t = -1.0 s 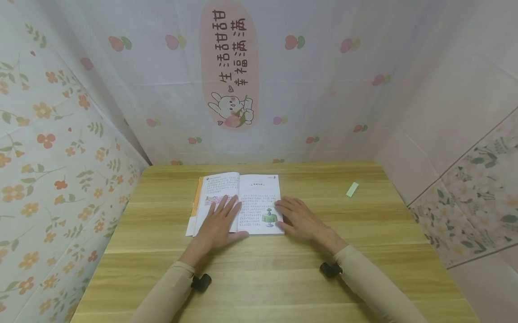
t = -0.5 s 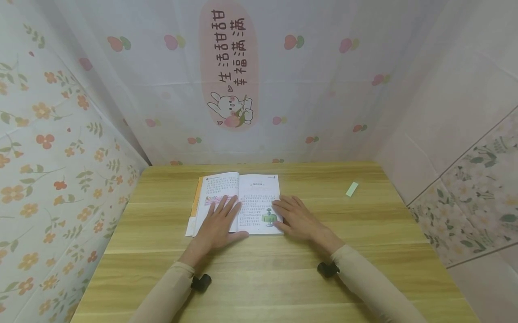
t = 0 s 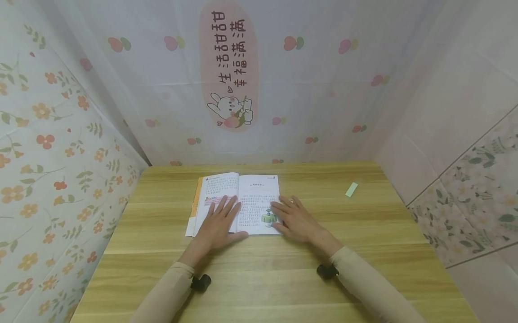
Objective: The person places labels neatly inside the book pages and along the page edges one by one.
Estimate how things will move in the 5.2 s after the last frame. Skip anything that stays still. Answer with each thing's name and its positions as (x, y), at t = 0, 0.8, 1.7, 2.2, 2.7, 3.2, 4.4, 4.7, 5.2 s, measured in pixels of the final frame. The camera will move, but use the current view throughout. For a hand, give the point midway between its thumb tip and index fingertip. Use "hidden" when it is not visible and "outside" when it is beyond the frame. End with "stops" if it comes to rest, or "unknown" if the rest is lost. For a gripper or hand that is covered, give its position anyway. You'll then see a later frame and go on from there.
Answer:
right hand: (274, 216) (277, 217) (284, 216) (283, 222) (277, 228) (278, 230) (278, 230) (281, 231) (281, 226)

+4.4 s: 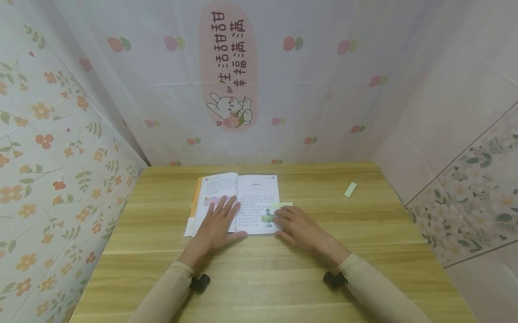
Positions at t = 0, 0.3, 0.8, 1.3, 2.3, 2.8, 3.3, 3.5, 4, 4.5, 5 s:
light green sticky label: (282, 205) (282, 205) (282, 205) (281, 201) (264, 192) (256, 188) (243, 189) (236, 186) (217, 182) (204, 189) (197, 198)
right hand: (277, 230) (281, 231) (280, 226) (278, 223) (269, 217) (259, 218) (250, 218) (249, 219) (246, 223) (244, 227) (245, 230)

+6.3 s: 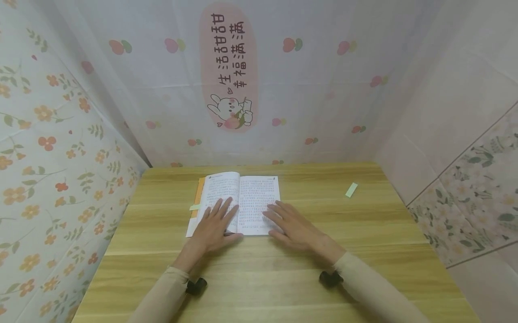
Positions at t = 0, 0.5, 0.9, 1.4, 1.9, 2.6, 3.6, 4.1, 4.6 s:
right hand: (269, 223) (280, 217) (290, 212) (307, 204) (329, 194) (348, 188) (355, 186) stops

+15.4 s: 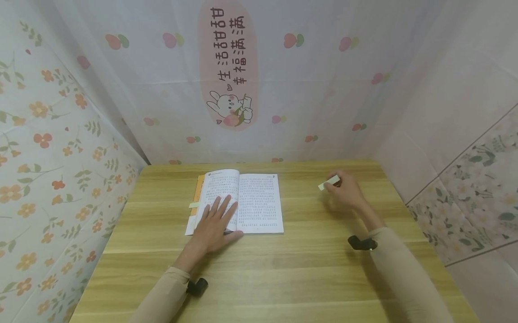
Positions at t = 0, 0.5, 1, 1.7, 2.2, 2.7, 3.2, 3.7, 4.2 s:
light green sticky label: (329, 182) (318, 188) (308, 189) (301, 188) (293, 190) (287, 191) (283, 191) stops
right hand: (329, 183) (317, 187) (308, 189) (301, 190) (293, 192) (287, 193) (283, 192) stops

